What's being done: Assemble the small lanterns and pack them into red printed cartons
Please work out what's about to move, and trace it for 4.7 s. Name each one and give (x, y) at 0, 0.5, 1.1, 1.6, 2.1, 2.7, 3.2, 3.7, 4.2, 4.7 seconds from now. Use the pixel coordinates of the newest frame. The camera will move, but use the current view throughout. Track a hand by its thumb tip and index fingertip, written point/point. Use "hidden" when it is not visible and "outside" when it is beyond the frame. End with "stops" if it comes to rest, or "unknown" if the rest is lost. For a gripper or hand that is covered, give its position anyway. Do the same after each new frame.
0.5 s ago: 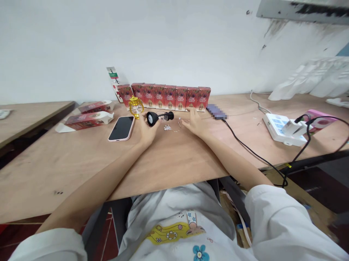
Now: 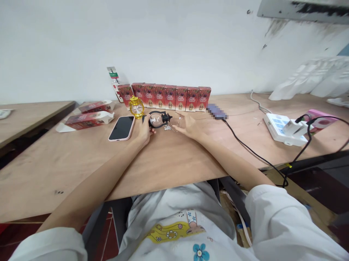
small black lantern: (158, 120) (160, 122) (161, 124) (161, 123) (162, 123) (163, 123) (164, 122) (167, 120) (158, 113) (169, 116)
left hand: (150, 115)/(150, 118) (154, 116)/(155, 120) (155, 116)/(156, 121) (155, 116)/(155, 122) (156, 116)/(155, 121) (159, 120)/(158, 122) unknown
right hand: (173, 126)/(175, 112) (172, 129)/(172, 117) (172, 131)/(170, 118) (172, 130)/(169, 117) (173, 130)/(170, 118) (175, 129)/(172, 117) (176, 126)/(174, 116) (182, 120)/(177, 112) (165, 135)/(160, 130) (167, 125)/(173, 118)

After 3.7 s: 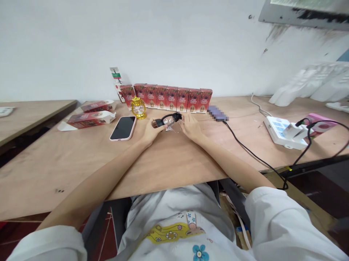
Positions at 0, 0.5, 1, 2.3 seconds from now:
small black lantern: (168, 120) (160, 113) (170, 117) (177, 113)
left hand: (168, 127)/(160, 122) (156, 117)/(158, 117) (169, 126)/(168, 120) (146, 113)/(144, 110)
right hand: (183, 121)/(178, 113) (166, 135)/(161, 130) (168, 126)/(174, 119) (182, 116)/(183, 121)

